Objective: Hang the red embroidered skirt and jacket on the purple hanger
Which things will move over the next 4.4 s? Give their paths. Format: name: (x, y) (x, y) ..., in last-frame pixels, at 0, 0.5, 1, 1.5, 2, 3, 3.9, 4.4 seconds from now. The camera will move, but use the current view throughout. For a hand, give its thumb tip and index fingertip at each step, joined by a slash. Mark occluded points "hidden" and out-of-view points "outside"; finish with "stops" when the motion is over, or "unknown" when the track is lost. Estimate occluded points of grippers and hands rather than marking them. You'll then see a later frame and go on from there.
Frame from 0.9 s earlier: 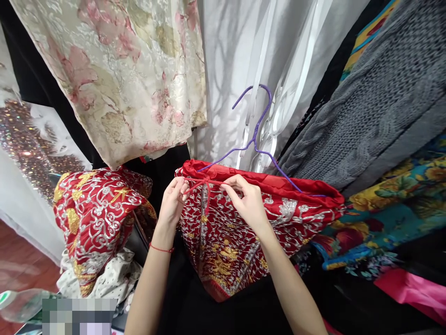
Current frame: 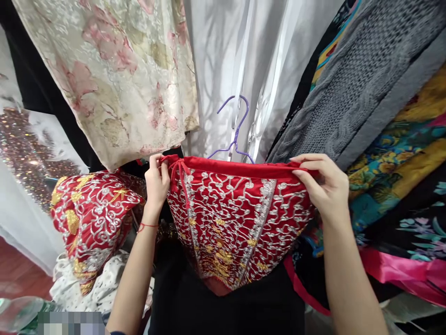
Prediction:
red and gold embroidered jacket: (95, 220) (95, 220) (93, 215) (90, 215) (113, 210) (154, 204) (163, 201) (175, 197)
left hand: (166, 161)/(166, 159) (171, 166)/(172, 162) (135, 235)/(107, 208) (39, 279)/(43, 263) (38, 238)/(41, 216) (156, 153)/(150, 156) (153, 178)/(154, 175) (190, 162)/(180, 162)
right hand: (291, 170)/(291, 171) (276, 170)/(279, 171) (275, 185)/(280, 173) (92, 261)/(66, 240) (114, 187)/(114, 172) (161, 178)/(169, 165) unknown

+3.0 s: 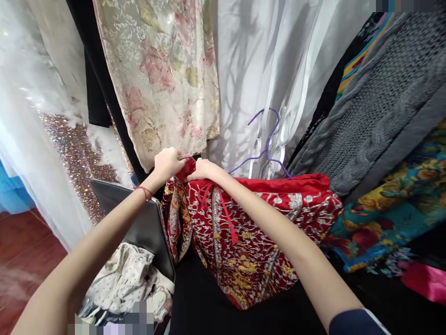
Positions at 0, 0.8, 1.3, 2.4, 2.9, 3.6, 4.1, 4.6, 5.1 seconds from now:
red and gold embroidered jacket: (178, 207) (185, 205) (201, 200) (211, 209) (217, 217) (204, 197) (195, 190) (198, 186) (201, 189)
left hand: (186, 159)/(179, 162) (180, 182)/(179, 179) (221, 167)/(210, 167) (249, 156)/(248, 167) (237, 172)/(233, 159) (221, 217)/(198, 219) (181, 174)/(177, 173) (185, 152)/(187, 149) (197, 150)/(200, 150)

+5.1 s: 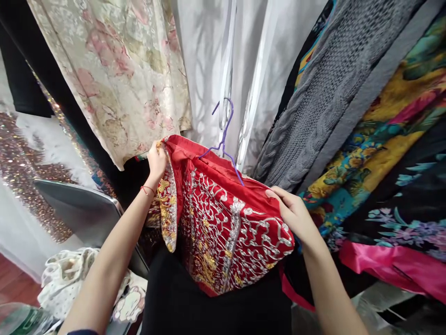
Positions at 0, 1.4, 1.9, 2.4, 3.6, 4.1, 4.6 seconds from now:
red and gold embroidered jacket: (169, 186) (161, 186) (151, 192) (198, 189) (244, 201) (235, 202) (222, 204)
left hand: (163, 145)/(167, 145) (173, 152)/(170, 152) (156, 157)/(148, 156) (200, 169)/(191, 152) (244, 229)/(240, 222) (229, 204)/(230, 203) (217, 222)/(212, 218)
right hand: (266, 192)/(267, 203) (276, 181)/(272, 189) (286, 183)/(283, 195) (381, 194)/(343, 199) (283, 217)/(272, 211) (300, 167)/(304, 186) (270, 196)/(273, 196)

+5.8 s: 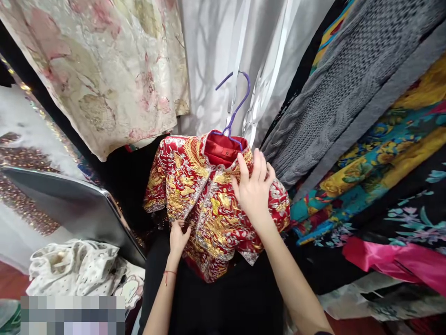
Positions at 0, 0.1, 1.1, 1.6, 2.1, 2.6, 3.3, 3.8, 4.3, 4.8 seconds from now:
red and gold embroidered jacket: (209, 197) (207, 197) (212, 199) (218, 197) (218, 197) (218, 199) (218, 192) (222, 192) stops
left hand: (190, 224)/(184, 221) (188, 223)/(176, 221) (237, 268)/(240, 274) (211, 246)/(212, 251) (212, 244)/(210, 245) (198, 236)/(197, 239) (201, 240)/(200, 242) (209, 245)/(207, 243) (209, 246)/(208, 250) (213, 242)/(209, 249)
right hand: (234, 178)/(236, 156) (221, 180)/(224, 163) (237, 141)/(228, 142) (232, 178)/(233, 170) (238, 153)/(236, 154) (210, 245)/(210, 252) (213, 245)/(215, 249) (212, 246)/(213, 249) (211, 249)/(215, 251) (215, 248)/(219, 243)

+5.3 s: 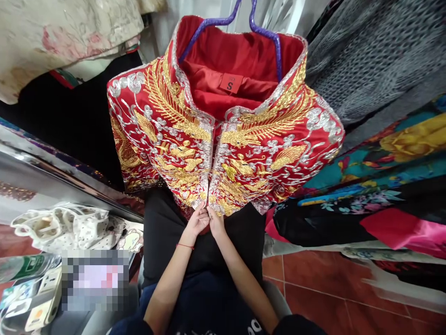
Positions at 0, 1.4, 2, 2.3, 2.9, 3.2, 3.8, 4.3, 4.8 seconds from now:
red and gold embroidered jacket: (217, 149) (218, 151) (216, 151) (216, 152) (217, 154) (217, 155) (221, 156) stops
left hand: (203, 204)/(202, 209) (206, 204)/(205, 211) (206, 206)/(206, 212) (206, 207)/(205, 215) (208, 208)/(206, 223) (201, 209)/(200, 207) (202, 212)/(202, 209) (202, 214)/(202, 213) (201, 210)/(198, 206)
right hand: (207, 208)/(211, 201) (208, 208)/(213, 201) (209, 209)/(211, 205) (208, 209)/(213, 201) (210, 209)/(213, 201) (202, 211)/(198, 224) (203, 212)/(205, 217) (201, 212)/(202, 219) (205, 187)/(202, 193)

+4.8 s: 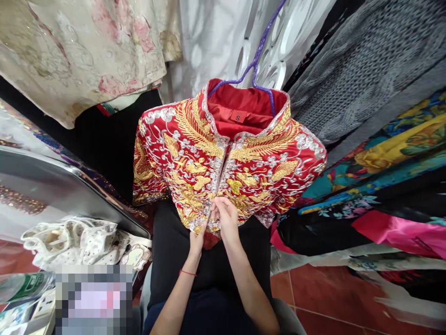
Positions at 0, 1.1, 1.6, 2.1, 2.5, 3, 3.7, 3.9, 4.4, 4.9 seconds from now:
red and gold embroidered jacket: (224, 172) (224, 168) (223, 168) (226, 168) (223, 168) (228, 169) (221, 164) (219, 163) (220, 168) (222, 166)
left hand: (207, 221)/(203, 217) (216, 202)/(215, 209) (215, 203)/(216, 208) (223, 151)/(222, 134) (215, 127)/(211, 120) (172, 99)/(170, 110) (167, 106)/(162, 126) (165, 107)/(161, 128) (163, 117)/(163, 134) (167, 120)/(166, 136)
right hand: (215, 197)/(211, 202) (226, 168)/(225, 177) (229, 146)/(225, 151) (230, 142)/(228, 158) (231, 147)/(231, 161) (315, 139)/(311, 140) (293, 146)/(291, 155) (293, 147)/(289, 156) (300, 143)/(291, 152) (288, 151)/(304, 145)

